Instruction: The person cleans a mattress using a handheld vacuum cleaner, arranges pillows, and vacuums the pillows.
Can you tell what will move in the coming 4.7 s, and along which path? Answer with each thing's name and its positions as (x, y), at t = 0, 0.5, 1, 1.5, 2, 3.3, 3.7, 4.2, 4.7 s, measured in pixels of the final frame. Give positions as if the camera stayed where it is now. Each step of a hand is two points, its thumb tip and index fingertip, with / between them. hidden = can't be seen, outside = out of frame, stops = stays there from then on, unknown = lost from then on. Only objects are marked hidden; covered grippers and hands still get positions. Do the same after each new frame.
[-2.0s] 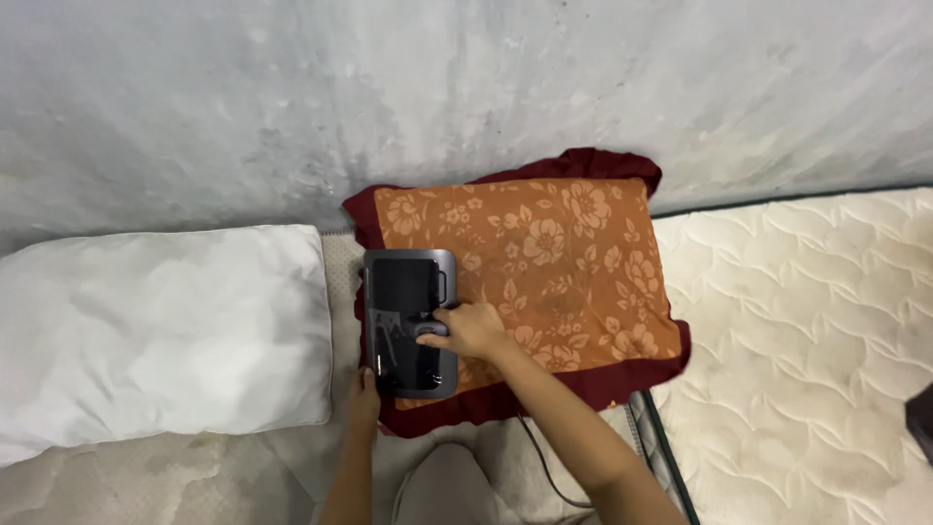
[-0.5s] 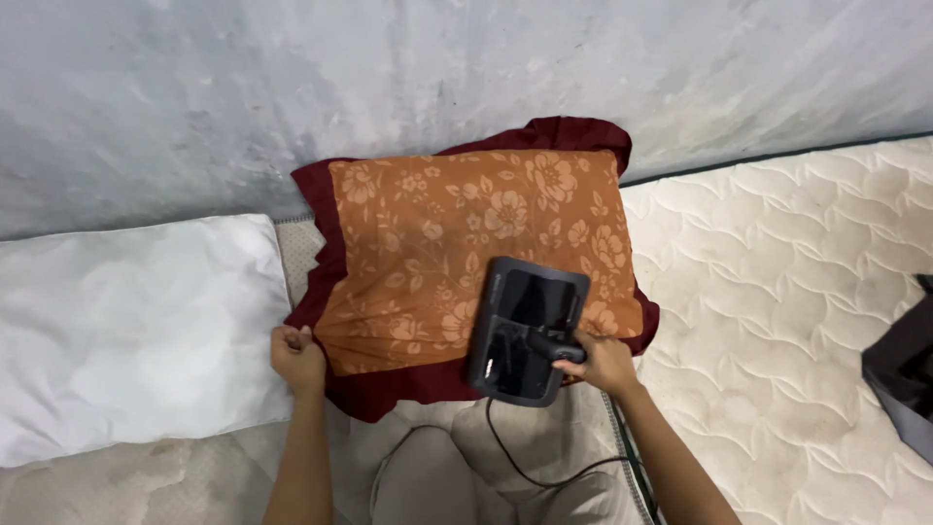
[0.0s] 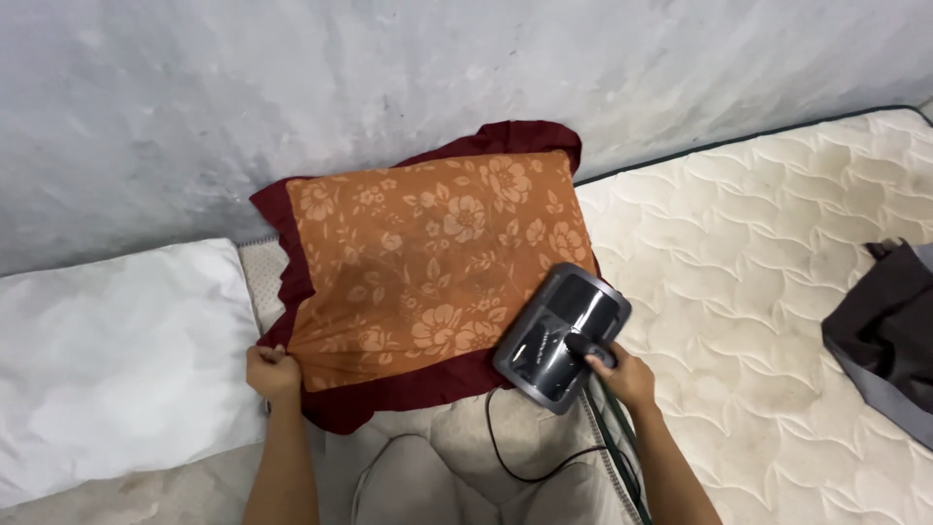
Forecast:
black handheld vacuum cleaner: (563, 338) (550, 331) (500, 268) (518, 214) (532, 194) (589, 356) (645, 405) (707, 376) (517, 383)
orange floral pillow with maroon ruffle: (434, 273) (426, 276) (426, 276) (426, 276) (426, 276) (426, 276) (438, 267) (432, 354) (430, 369)
left hand: (277, 349)/(274, 357) (408, 334)/(363, 283) (412, 335)/(366, 282) (419, 332)/(373, 279) (420, 331)/(376, 278) (452, 371)/(441, 332) (452, 347)/(464, 337) (439, 451)/(445, 437) (430, 401)/(429, 340)
right hand: (590, 357)/(609, 347) (567, 354)/(591, 349) (512, 288)/(539, 273) (530, 222)/(554, 209) (548, 200)/(570, 190) (616, 369)/(633, 354) (664, 424)/(684, 410) (736, 422)/(761, 399) (526, 416)/(552, 393)

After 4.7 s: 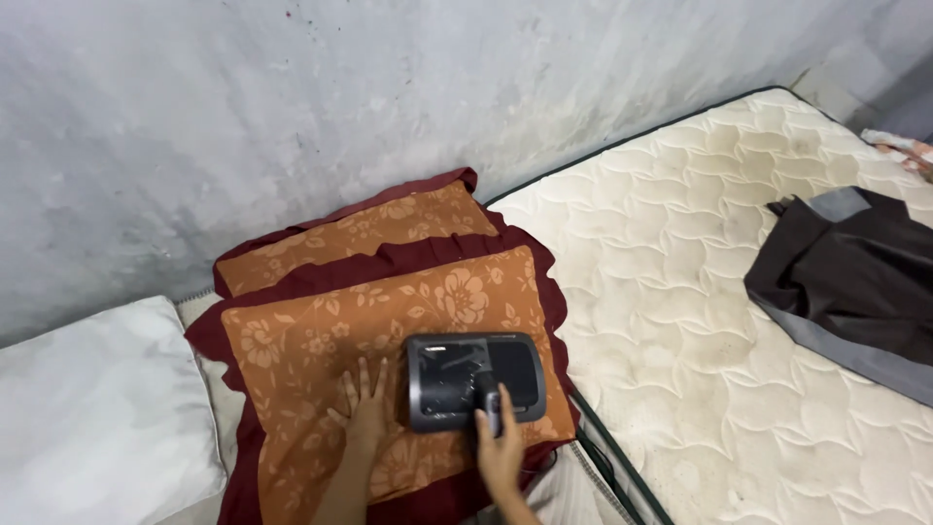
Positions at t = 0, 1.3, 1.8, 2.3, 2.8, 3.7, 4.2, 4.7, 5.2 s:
black handheld vacuum cleaner: (474, 382) (521, 278) (476, 322) (396, 346) (347, 356) (226, 380) (360, 314) (484, 289) (523, 317)
orange floral pillow with maroon ruffle: (397, 382) (397, 382) (397, 382) (413, 384) (415, 384) (423, 386) (418, 392) (404, 399) (399, 389)
left hand: (397, 419)/(387, 358) (401, 437)/(390, 374) (303, 425)/(249, 419) (284, 479)/(266, 480) (268, 489)/(268, 487) (256, 505)/(255, 504) (253, 500)/(250, 504) (248, 500)/(238, 505) (380, 400)/(346, 366)
right hand: (486, 412)/(508, 386) (535, 277)/(558, 271) (504, 344)/(512, 316) (428, 357)/(426, 327) (381, 370)/(377, 339) (238, 392)/(242, 360) (392, 315)/(402, 289) (512, 300)/(525, 287) (536, 339)/(545, 337)

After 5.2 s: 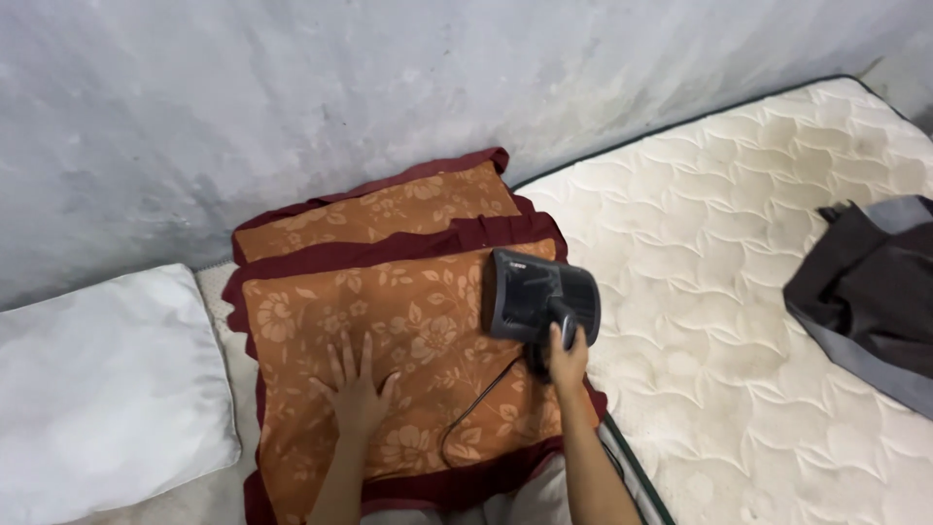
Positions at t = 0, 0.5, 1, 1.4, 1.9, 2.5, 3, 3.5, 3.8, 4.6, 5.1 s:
black handheld vacuum cleaner: (542, 302) (547, 387) (586, 432) (623, 429) (594, 365) (483, 348) (499, 360) (524, 364) (569, 360) (617, 372) (487, 351)
orange floral pillow with maroon ruffle: (408, 367) (408, 367) (408, 367) (408, 367) (430, 363) (30, 413) (54, 452) (11, 434) (24, 450) (338, 357) (375, 324)
left hand: (392, 374)/(360, 338) (398, 366)/(364, 325) (368, 387)/(282, 399) (343, 392)/(285, 395) (358, 344)/(342, 330) outside (167, 489)/(162, 429) (23, 442)/outside outside (294, 193)/(264, 139) (267, 394)/(204, 407)
right hand: (555, 325)/(564, 324) (567, 414)/(584, 401) (610, 445)/(623, 437) (643, 450)/(641, 452) (630, 403)/(621, 402) (528, 378)/(521, 376) (539, 391)/(534, 390) (565, 396)/(559, 395) (607, 398)/(598, 395) (657, 420)/(647, 418) (509, 391)/(525, 370)

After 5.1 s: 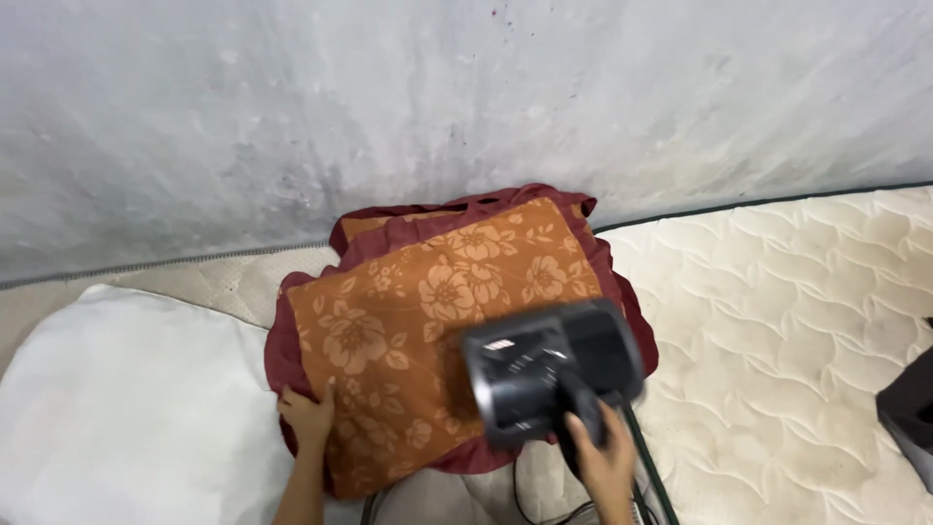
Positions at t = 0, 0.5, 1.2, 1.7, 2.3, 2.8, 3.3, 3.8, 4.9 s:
black handheld vacuum cleaner: (554, 375) (443, 269) (474, 340) (498, 394) (525, 451) (532, 300) (513, 265) (546, 346) (593, 408)
left hand: (335, 374)/(280, 374) (394, 342)/(374, 315) (394, 343)/(379, 310) (397, 341)/(376, 310) (398, 336)/(377, 307) (456, 325)/(450, 283) (461, 324)/(443, 282) (459, 317)/(447, 279) (471, 321)/(445, 278)
right hand: (573, 418)/(589, 400) (446, 284)/(458, 252) (482, 375)/(492, 338) (512, 442)/(523, 407) (537, 501)/(542, 462) (555, 336)/(572, 304) (528, 285)/(543, 260) (563, 381)/(582, 352) (613, 443)/(633, 420)

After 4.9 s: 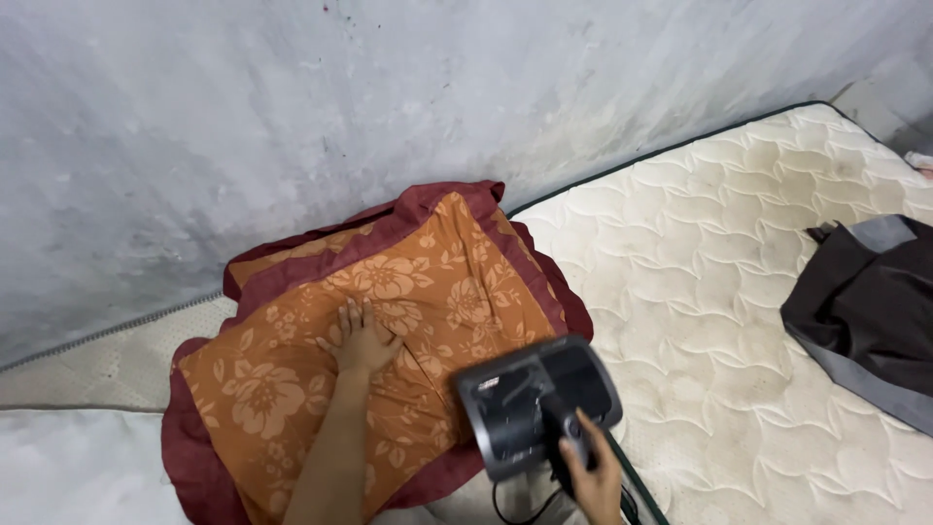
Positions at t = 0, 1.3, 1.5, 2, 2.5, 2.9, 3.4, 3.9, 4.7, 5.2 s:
black handheld vacuum cleaner: (536, 405) (548, 404) (456, 390) (362, 367) (218, 381) (220, 453) (307, 495) (393, 474) (362, 310) (438, 445)
orange floral pillow with maroon ruffle: (372, 350) (372, 350) (372, 350) (365, 383) (372, 375) (379, 372) (378, 360) (361, 369) (353, 387) (353, 387)
left hand: (402, 340)/(365, 300) (354, 354)/(335, 322) (296, 429)/(255, 414) (272, 477)/(243, 471) (228, 504)/(244, 479) (188, 523)/(206, 504) (262, 453)/(254, 459) (204, 438)/(204, 445) (318, 387)/(295, 359) (321, 383)/(296, 355)
right hand: (560, 437)/(576, 408) (571, 431)/(582, 401) (488, 416)/(497, 379) (386, 393)/(393, 354) (224, 402)/(218, 361) (237, 481)/(215, 443) outside/(321, 494) (441, 502)/(417, 467) (374, 334)/(390, 300) (460, 489)/(474, 449)

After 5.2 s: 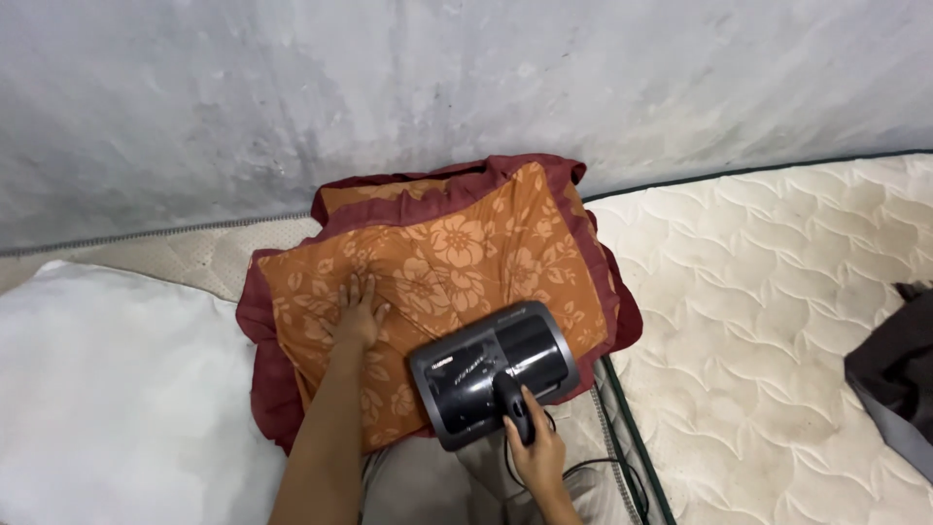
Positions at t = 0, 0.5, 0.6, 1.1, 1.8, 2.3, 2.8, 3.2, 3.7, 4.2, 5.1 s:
black handheld vacuum cleaner: (493, 375) (528, 418) (532, 400) (533, 360) (554, 362) (625, 377) (670, 366) (600, 346) (513, 320) (356, 209) (395, 358)
orange floral pillow with maroon ruffle: (430, 299) (430, 299) (430, 299) (430, 299) (443, 312) (461, 318) (427, 178) (99, 202) (131, 314) (85, 318) (124, 317)
white pillow: (128, 397) (128, 397) (128, 397) outside outside outside outside outside outside outside hidden
left hand: (389, 303)/(370, 275) (259, 425)/(199, 462) (225, 454)/outside outside (325, 372)/(276, 384) (442, 365)/(429, 351) (341, 64)/(258, 14) outside (317, 315)/(288, 284) (161, 305)/(179, 310) (290, 313)/(274, 292)
right hand: (506, 417)/(525, 385) (546, 440)/(559, 407) (548, 430)/(562, 398) (558, 396)/(574, 370) (576, 400)/(596, 373) (648, 407)/(670, 388) (684, 406)/(705, 393) (616, 394)/(642, 369) (538, 353)/(558, 323) (350, 210)/(364, 181) (401, 397)/(403, 360)

